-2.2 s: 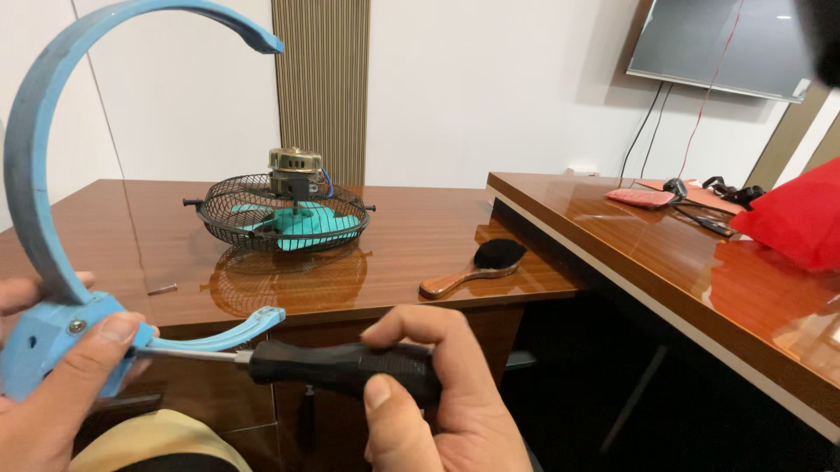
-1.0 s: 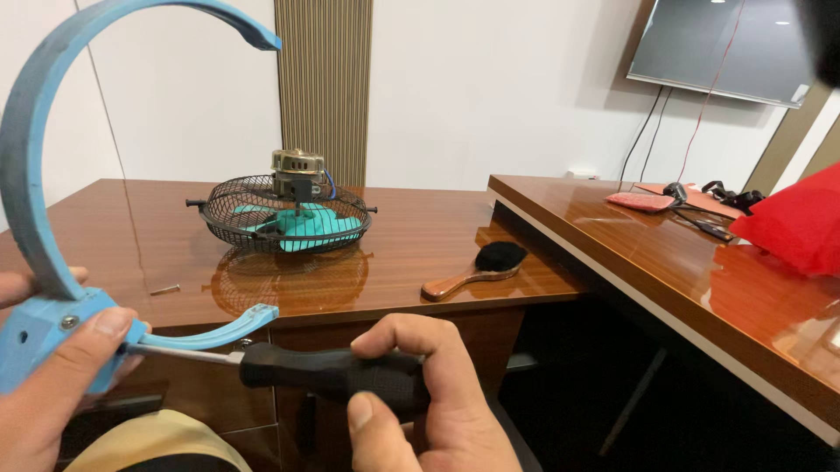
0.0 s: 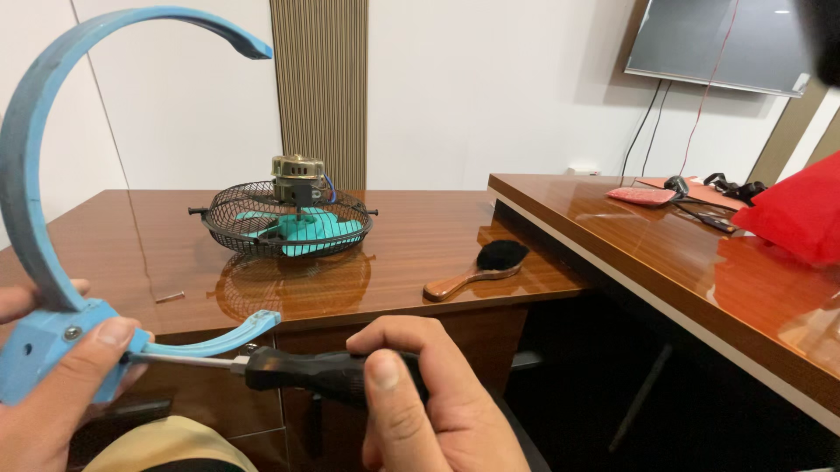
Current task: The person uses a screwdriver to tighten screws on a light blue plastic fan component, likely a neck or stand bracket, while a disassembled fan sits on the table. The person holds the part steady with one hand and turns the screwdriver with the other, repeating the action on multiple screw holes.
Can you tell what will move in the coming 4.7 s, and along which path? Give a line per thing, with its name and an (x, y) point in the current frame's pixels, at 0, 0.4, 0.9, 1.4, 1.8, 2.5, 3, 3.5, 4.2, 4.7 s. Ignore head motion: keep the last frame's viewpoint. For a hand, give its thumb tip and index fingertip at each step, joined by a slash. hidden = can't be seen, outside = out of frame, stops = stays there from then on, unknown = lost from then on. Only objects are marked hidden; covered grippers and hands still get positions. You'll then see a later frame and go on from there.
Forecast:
light blue plastic fan bracket: (63, 346) (67, 349) (62, 352) (63, 353) (58, 355) (63, 358) (71, 358) (82, 353) stops
black-handled screwdriver: (289, 371) (288, 370) (286, 375) (287, 376) (280, 379) (285, 375) (288, 384) (296, 376) (282, 392) (291, 383)
left hand: (117, 327)/(74, 295) (124, 333)/(82, 302) (116, 331)/(74, 303) (112, 335)/(76, 307) (112, 334)/(78, 310) (118, 338)/(78, 312) (122, 337)/(81, 312) (134, 336)/(87, 305) (129, 337)/(89, 303) (136, 337)/(95, 301)
right hand: (376, 356)/(374, 341) (366, 397)/(391, 328) (362, 364)/(374, 349) (360, 380)/(373, 354) (353, 374)/(350, 357) (345, 407)/(365, 349) (350, 391)/(363, 361) (373, 366)/(378, 348) (352, 399)/(367, 364) (375, 380)/(370, 359)

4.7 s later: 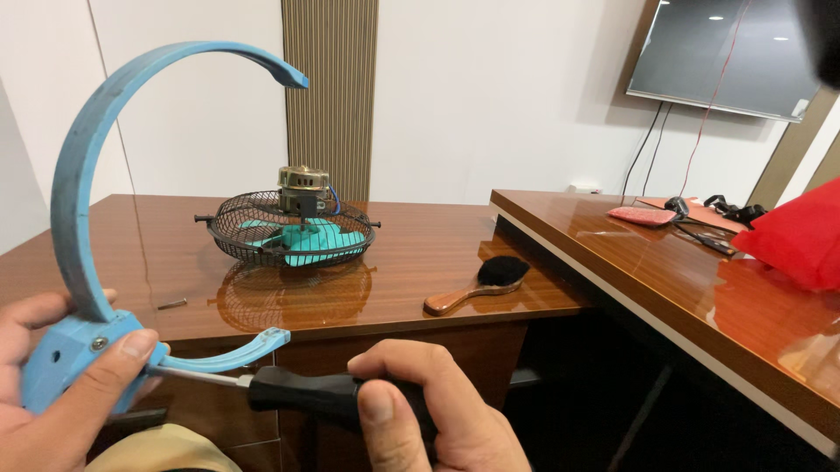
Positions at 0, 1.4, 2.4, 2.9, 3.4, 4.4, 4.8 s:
light blue plastic fan bracket: (87, 355) (87, 356) (83, 351) (73, 349) (70, 350) (73, 352) (79, 353)
black-handled screwdriver: (293, 392) (297, 385) (286, 389) (278, 393) (272, 406) (279, 397) (286, 391)
left hand: (139, 341)/(99, 303) (140, 342)/(100, 306) (134, 336)/(91, 303) (125, 332)/(80, 302) (121, 328)/(77, 300) (122, 332)/(79, 301) (134, 337)/(90, 302)
right hand: (376, 391)/(372, 370) (375, 432)/(392, 357) (362, 425)/(381, 369) (346, 430)/(376, 361) (344, 424)/(343, 394) (365, 402)/(356, 381) (359, 426)/(360, 380)

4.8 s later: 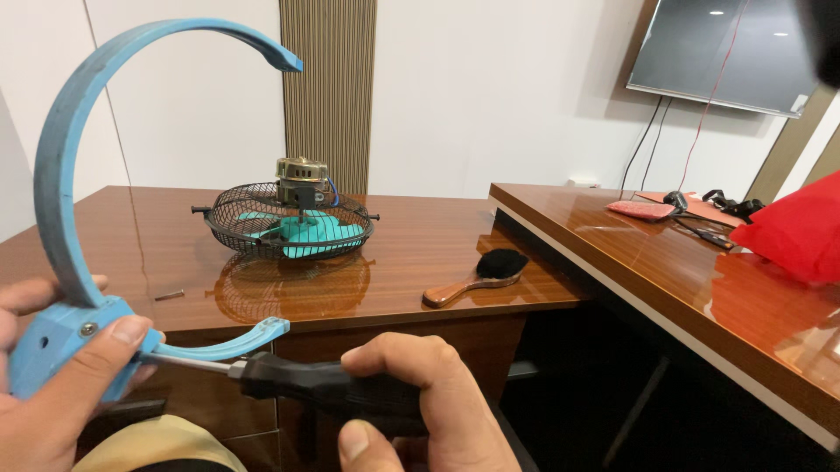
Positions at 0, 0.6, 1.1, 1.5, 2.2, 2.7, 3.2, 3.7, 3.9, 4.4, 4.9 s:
right hand: (360, 413)/(360, 368) (330, 428)/(359, 365) (354, 410)/(377, 350) (354, 392)/(346, 378) (353, 407)/(363, 350) (370, 388)/(372, 360) (353, 405)/(363, 370) (373, 388)/(375, 358) (362, 422)/(383, 340) (371, 409)/(388, 350) (367, 378)/(368, 356)

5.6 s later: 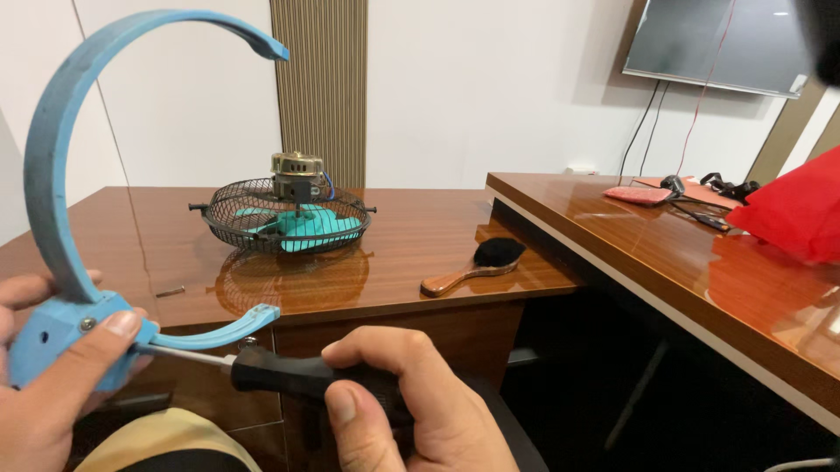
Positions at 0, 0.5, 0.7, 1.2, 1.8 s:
light blue plastic fan bracket: (76, 336) (136, 337) (184, 337) (265, 226) (287, 205)
black-handled screwdriver: (278, 374) (302, 368) (316, 362) (378, 281) (385, 281)
left hand: (121, 321)/(80, 285) (146, 359)/(141, 287) (170, 357)/(178, 324) (240, 237)/(258, 223) (251, 263)/(215, 223)
right hand: (334, 386)/(343, 359) (343, 381)/(356, 344) (355, 374)/(358, 349) (447, 274)/(436, 283) (447, 280)/(432, 290)

